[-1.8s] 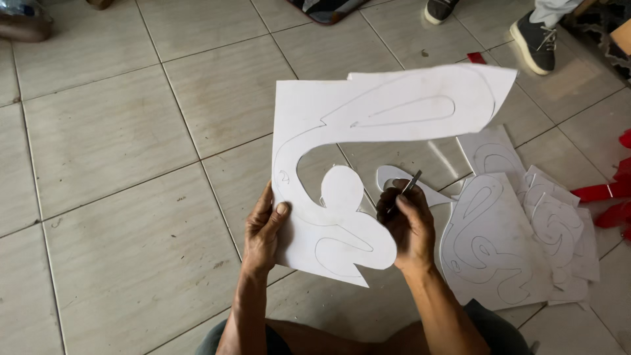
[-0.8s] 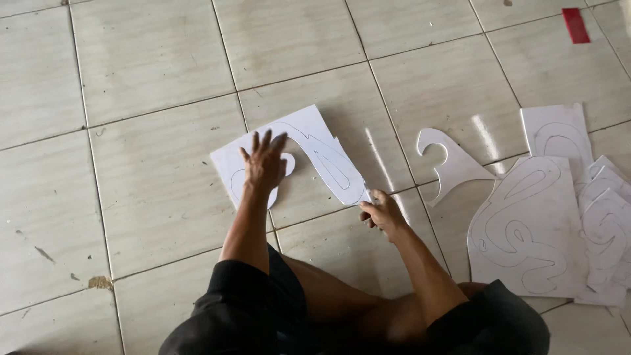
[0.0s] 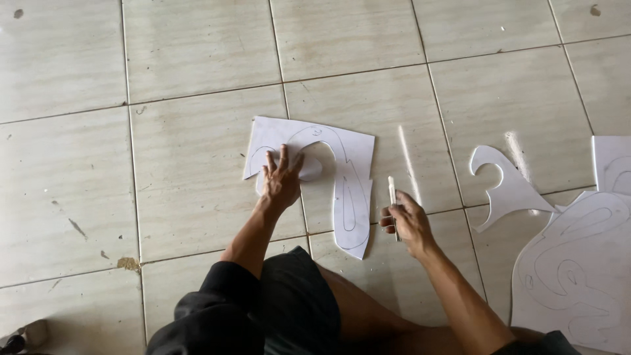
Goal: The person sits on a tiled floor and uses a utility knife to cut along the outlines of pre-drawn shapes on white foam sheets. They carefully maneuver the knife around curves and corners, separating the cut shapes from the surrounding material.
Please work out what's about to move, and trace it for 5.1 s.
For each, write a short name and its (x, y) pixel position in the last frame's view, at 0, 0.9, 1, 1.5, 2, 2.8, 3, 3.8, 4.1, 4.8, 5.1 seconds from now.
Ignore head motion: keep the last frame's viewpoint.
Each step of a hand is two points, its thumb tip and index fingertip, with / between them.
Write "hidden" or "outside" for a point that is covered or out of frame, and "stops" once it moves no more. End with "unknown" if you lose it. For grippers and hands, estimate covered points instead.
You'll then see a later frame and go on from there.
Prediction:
white foam sheet with drawn swirl: (320, 136) (329, 127) (328, 127) (322, 122) stops
utility knife: (393, 199) (372, 166) (371, 163) (358, 154) (356, 149) (355, 149) (354, 149) (355, 152) (357, 154) (360, 160) (361, 163)
left hand: (292, 182)/(301, 155) (338, 223)/(337, 167) (337, 221)/(338, 164) (348, 209)/(337, 155) stops
right hand: (393, 206)/(393, 193) (377, 180)/(375, 168) (375, 174)/(372, 162) (364, 166)/(360, 152) (362, 163)/(358, 148) (363, 166)/(359, 151) (362, 167)/(359, 151) (363, 167)/(359, 155) (364, 170)/(361, 158) (366, 176)/(364, 162) (368, 179)/(366, 165)

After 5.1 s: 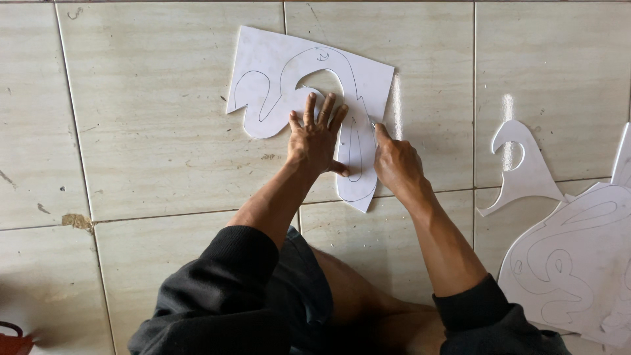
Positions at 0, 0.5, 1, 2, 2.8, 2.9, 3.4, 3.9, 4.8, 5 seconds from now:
utility knife: (375, 125) (378, 132) (380, 141) (381, 155) (384, 163) (383, 164) (384, 171) (385, 178) (373, 113) (372, 115)
right hand: (381, 147)/(380, 128) (385, 155)/(382, 135) (386, 164)/(384, 144) (388, 180)/(385, 157) (386, 190)/(385, 166) (386, 190)/(386, 168) (386, 196)/(387, 174) (386, 206)/(387, 181) (375, 134)/(372, 115) (376, 135)/(372, 119)

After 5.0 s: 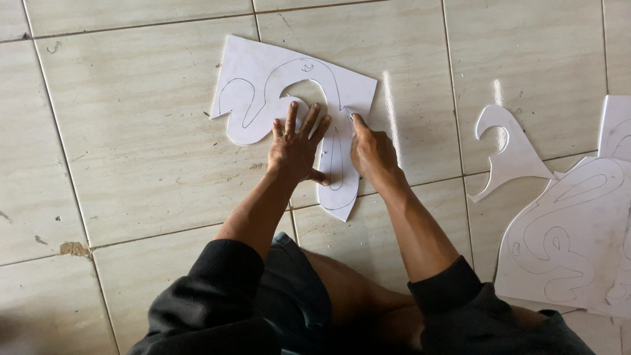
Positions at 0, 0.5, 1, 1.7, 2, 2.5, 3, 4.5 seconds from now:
white foam sheet with drawn swirl: (312, 74) (310, 75) (311, 74) (283, 68) (255, 94) (244, 100) stops
utility knife: (351, 115) (353, 125) (362, 162) (384, 178) (381, 166) (372, 145) (373, 146) (374, 154)
left hand: (328, 189)/(327, 120) (330, 187)/(326, 119) (330, 186)/(327, 120) (344, 163)/(311, 104) (332, 159)/(303, 110) (337, 169)/(332, 124) stops
right hand: (356, 135)/(352, 119) (361, 152)/(356, 133) (365, 184)/(363, 163) (383, 194)/(382, 179) (371, 172)/(379, 153) (382, 162)/(373, 149) (384, 164)/(373, 150) (381, 178)/(378, 157)

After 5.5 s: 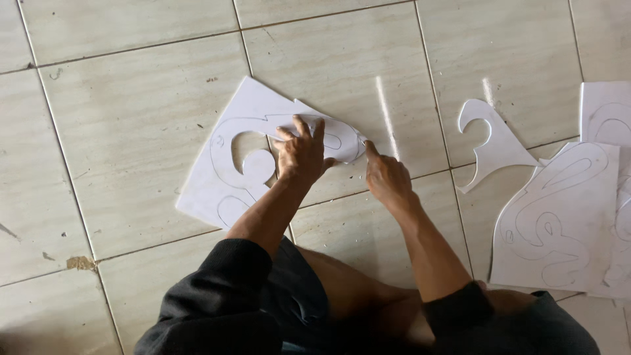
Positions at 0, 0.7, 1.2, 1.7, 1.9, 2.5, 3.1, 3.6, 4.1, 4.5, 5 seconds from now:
white foam sheet with drawn swirl: (232, 130) (237, 139) (237, 138) (239, 147) (240, 151) (242, 158) (245, 165) (246, 169) (251, 175) (253, 186) (258, 188)
utility knife: (366, 143) (367, 139) (369, 141) (371, 145) (370, 146) (372, 149) (372, 152) (371, 155) (371, 160) (369, 162) (370, 174)
left hand: (332, 164)/(318, 121) (335, 159)/(328, 116) (335, 159)/(329, 116) (339, 160)/(328, 117) (340, 160)/(327, 119) (341, 162)/(322, 121) stops
right hand: (374, 164)/(368, 145) (379, 161)/(372, 144) (380, 165)/(373, 144) (378, 167)/(374, 148) (377, 167)/(374, 149) (379, 171)/(375, 153) (376, 174)/(376, 157) (376, 175)/(376, 158) (369, 174)/(371, 162) (366, 174)/(369, 162) (370, 186)/(370, 170)

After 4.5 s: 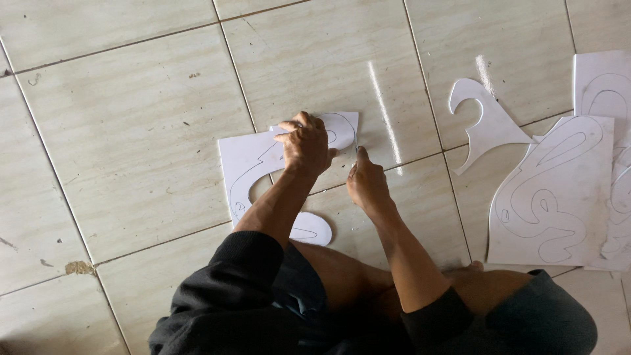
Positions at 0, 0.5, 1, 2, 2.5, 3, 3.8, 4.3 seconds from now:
white foam sheet with drawn swirl: (243, 182) (248, 184) (214, 132) (215, 133) (215, 133) (223, 151) (227, 165) (228, 165)
utility knife: (358, 151) (359, 163) (346, 141) (348, 146) (351, 150) (357, 144) (361, 150) (361, 157)
left hand: (333, 153)/(308, 123) (335, 152)/(307, 120) (314, 169)/(316, 125) (315, 170)/(317, 125) (316, 168)/(316, 124) (325, 163)/(318, 123) stops

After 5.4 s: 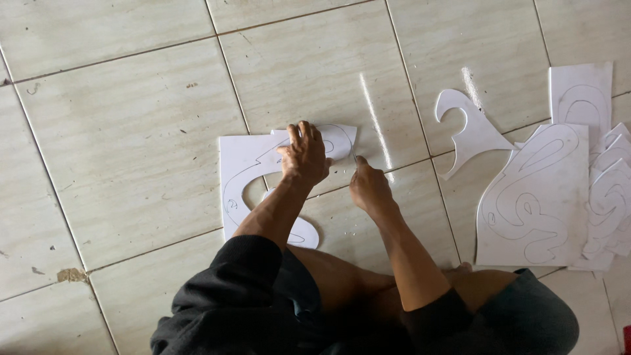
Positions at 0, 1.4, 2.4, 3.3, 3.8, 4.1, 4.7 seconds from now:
white foam sheet with drawn swirl: (239, 182) (246, 143) (295, 107) (367, 140) (366, 133) stops
utility knife: (356, 160) (433, 148) (362, 153) (347, 168) stops
left hand: (331, 163)/(310, 130) (327, 197)/(353, 166) (322, 202)/(305, 144) (303, 179)/(308, 139) (301, 179)/(309, 139) (309, 184)/(310, 139) (310, 183)/(309, 137)
right hand: (359, 172)/(358, 162) (421, 150)/(423, 142) (360, 168)/(358, 156) (352, 181)/(348, 168) (351, 180)/(347, 168) (353, 182)/(349, 167) (357, 182)/(349, 168)

